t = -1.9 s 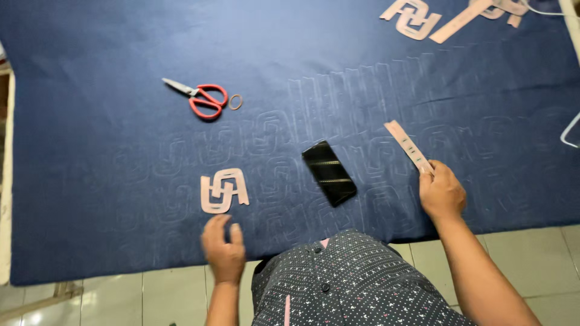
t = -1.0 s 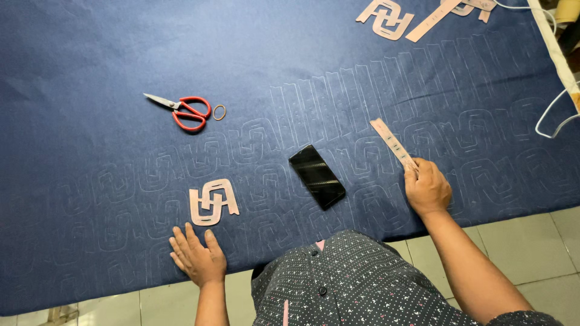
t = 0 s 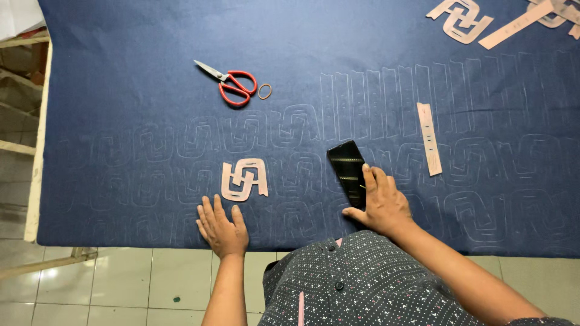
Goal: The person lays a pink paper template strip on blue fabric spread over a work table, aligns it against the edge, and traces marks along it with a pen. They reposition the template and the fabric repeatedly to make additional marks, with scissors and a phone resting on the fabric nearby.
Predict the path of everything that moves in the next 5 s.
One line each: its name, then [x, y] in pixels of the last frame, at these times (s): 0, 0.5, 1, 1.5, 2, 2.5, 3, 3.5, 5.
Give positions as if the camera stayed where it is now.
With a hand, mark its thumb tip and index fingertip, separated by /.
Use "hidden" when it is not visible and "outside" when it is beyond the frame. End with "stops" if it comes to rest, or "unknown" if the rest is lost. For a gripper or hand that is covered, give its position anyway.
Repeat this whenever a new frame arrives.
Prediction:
pink paper template strip: [429, 139] [429, 139] [429, 132] [446, 163] [433, 163] [435, 168] [435, 174] [443, 143] [461, 136]
black smartphone: [350, 172] [379, 115] [394, 77] stops
blue fabric sheet: [313, 118] [313, 118] [313, 118] [313, 118] [313, 118] [299, 123] [297, 106] [303, 106] [302, 84]
pink interlocking-link paper template: [244, 179] [244, 179] [244, 179] [244, 179] [244, 179] [244, 179] [244, 179] [264, 161] [272, 133]
left hand: [235, 207]/[214, 195] [235, 207]/[214, 196] [236, 209]/[214, 197] [214, 197]/[199, 182] [214, 193]/[198, 176] [215, 195]/[198, 177] [217, 201]/[201, 185] [274, 175]/[262, 150] [245, 171]/[231, 152]
right hand: [346, 213]/[368, 163] [366, 143]/[400, 108] [422, 147]/[448, 135] [441, 173]/[443, 182] [432, 173]/[438, 180] [434, 179]/[441, 189] [436, 188]/[442, 196] [446, 152]/[452, 159] [464, 152]/[467, 160]

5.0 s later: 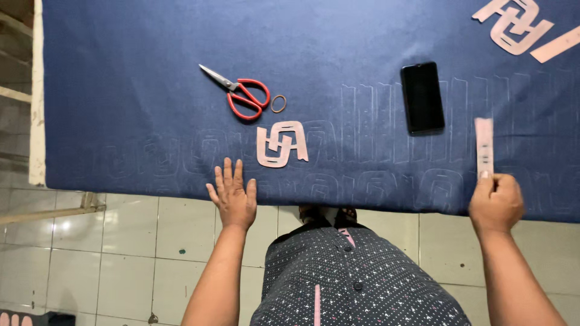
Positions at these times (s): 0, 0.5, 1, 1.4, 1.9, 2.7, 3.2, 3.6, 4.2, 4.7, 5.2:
pink paper template strip: [485, 156] [359, 158] stops
black smartphone: [422, 98] [422, 98] [435, 60] [436, 62] [436, 62] [436, 62] [436, 62] [436, 62] [436, 62] [436, 62] [425, 52]
blue fabric sheet: [313, 100] [298, 103] stops
thin yellow pen: hidden hidden hidden [367, 96] [366, 92] [387, 92] [415, 98] [406, 94] [426, 98] [421, 96] [465, 72]
left hand: [252, 181]/[238, 161] [242, 145]/[221, 131] stops
right hand: [487, 173]/[489, 180] [388, 152]/[411, 134] [406, 87]/[409, 84] [359, 95]/[360, 91] [357, 92]/[355, 89] [377, 92]/[378, 90] [403, 93]/[405, 92] [395, 92]/[398, 89] [415, 91]/[417, 91] [413, 92]/[414, 93] [453, 58]/[460, 57]

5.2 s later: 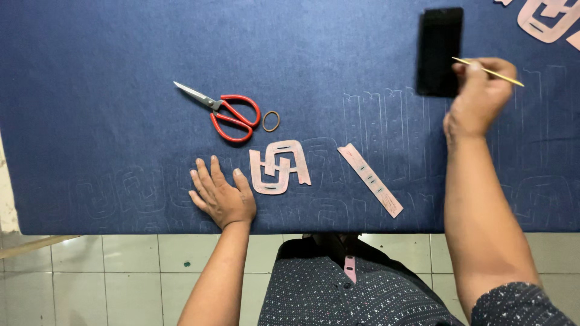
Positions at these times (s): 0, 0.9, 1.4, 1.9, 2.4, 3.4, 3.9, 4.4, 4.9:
black smartphone: [440, 52] [417, 35] stops
thin yellow pen: [488, 72] [466, 97] [489, 93] [525, 92] [517, 91] [571, 106] [509, 184] [536, 189] [533, 186]
left hand: [238, 173]/[212, 158] [236, 173]/[210, 159] [235, 174]/[209, 158] [235, 174]/[208, 159] [235, 174]/[208, 158] [231, 173]/[204, 157] [227, 173]/[199, 158] [225, 173]/[198, 159] [222, 176]/[195, 161]
right hand: [473, 56]/[481, 55] [451, 93]/[454, 94] [473, 89]/[478, 88] [505, 84]/[512, 84] [497, 84]/[502, 84] [546, 94]/[561, 90] [490, 176]/[494, 174] [515, 176]/[520, 176] [512, 176]/[515, 173]

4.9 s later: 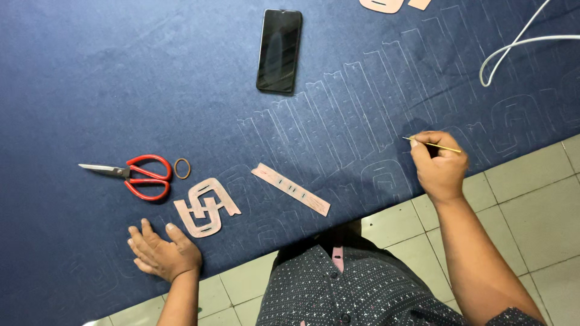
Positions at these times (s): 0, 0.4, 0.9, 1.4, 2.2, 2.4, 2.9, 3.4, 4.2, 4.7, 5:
thin yellow pen: [433, 145] [459, 134] [440, 97] [416, 53] [479, 126] [469, 125] [489, 121] [481, 120] [514, 108] [524, 105] [541, 99]
left hand: [171, 226]/[143, 221] [171, 226]/[142, 222] [170, 228]/[141, 224] [170, 229]/[140, 225] [167, 229]/[137, 226] [166, 230]/[136, 228] [164, 229]/[134, 228] [163, 230]/[134, 229] [160, 226]/[127, 224] unknown
right hand: [414, 141]/[416, 138] [440, 128]/[445, 126] [421, 94]/[424, 92] [401, 50]/[403, 52] [460, 121]/[462, 120] [452, 122]/[454, 119] [469, 115]/[469, 113] [467, 118]/[466, 115] [498, 102]/[499, 102] [506, 100]/[508, 98] [522, 93]/[525, 92]

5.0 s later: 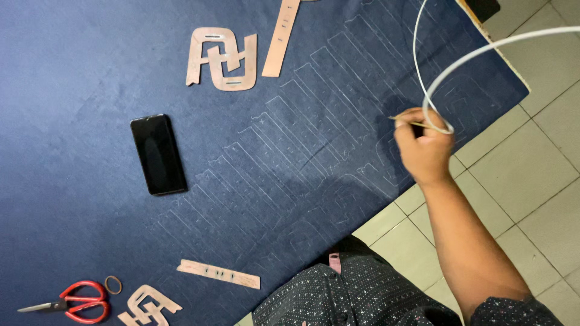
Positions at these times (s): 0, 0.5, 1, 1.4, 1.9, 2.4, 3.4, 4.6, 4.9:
thin yellow pen: [417, 123] [425, 117] [435, 116] [435, 68] [381, 28] [411, 2] outside outside outside
right hand: [400, 121]/[402, 119] [407, 115]/[411, 112] [414, 114]/[418, 111] [413, 67]/[418, 63] [367, 28]/[369, 25] [391, 3]/[393, 3] outside outside outside

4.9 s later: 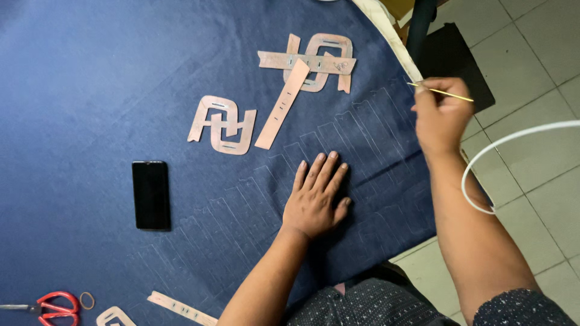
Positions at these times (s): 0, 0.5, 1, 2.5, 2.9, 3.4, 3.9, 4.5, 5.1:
blue fabric sheet: [222, 177] [233, 179] [275, 201] [274, 179] [274, 176] [273, 176] [281, 170] [279, 170] [244, 161]
thin yellow pen: [441, 91] [406, 206] [479, 195] [509, 208] [478, 186] [468, 183] [532, 211] hidden hidden
left hand: [347, 201]/[344, 164] [333, 188]/[327, 152] [298, 160]/[289, 127] [233, 132]/[223, 105] [217, 125]/[205, 108] [223, 123]/[209, 106] [203, 116]/[189, 100] [213, 108]/[197, 82] [333, 142]/[322, 111]
right hand: [419, 84]/[425, 84] [393, 215]/[389, 210] [459, 191]/[462, 187] [488, 197]/[494, 196] [457, 180]/[461, 177] [449, 179]/[452, 176] [510, 199]/[517, 200] [500, 177]/[494, 168] [485, 238]/[492, 237]

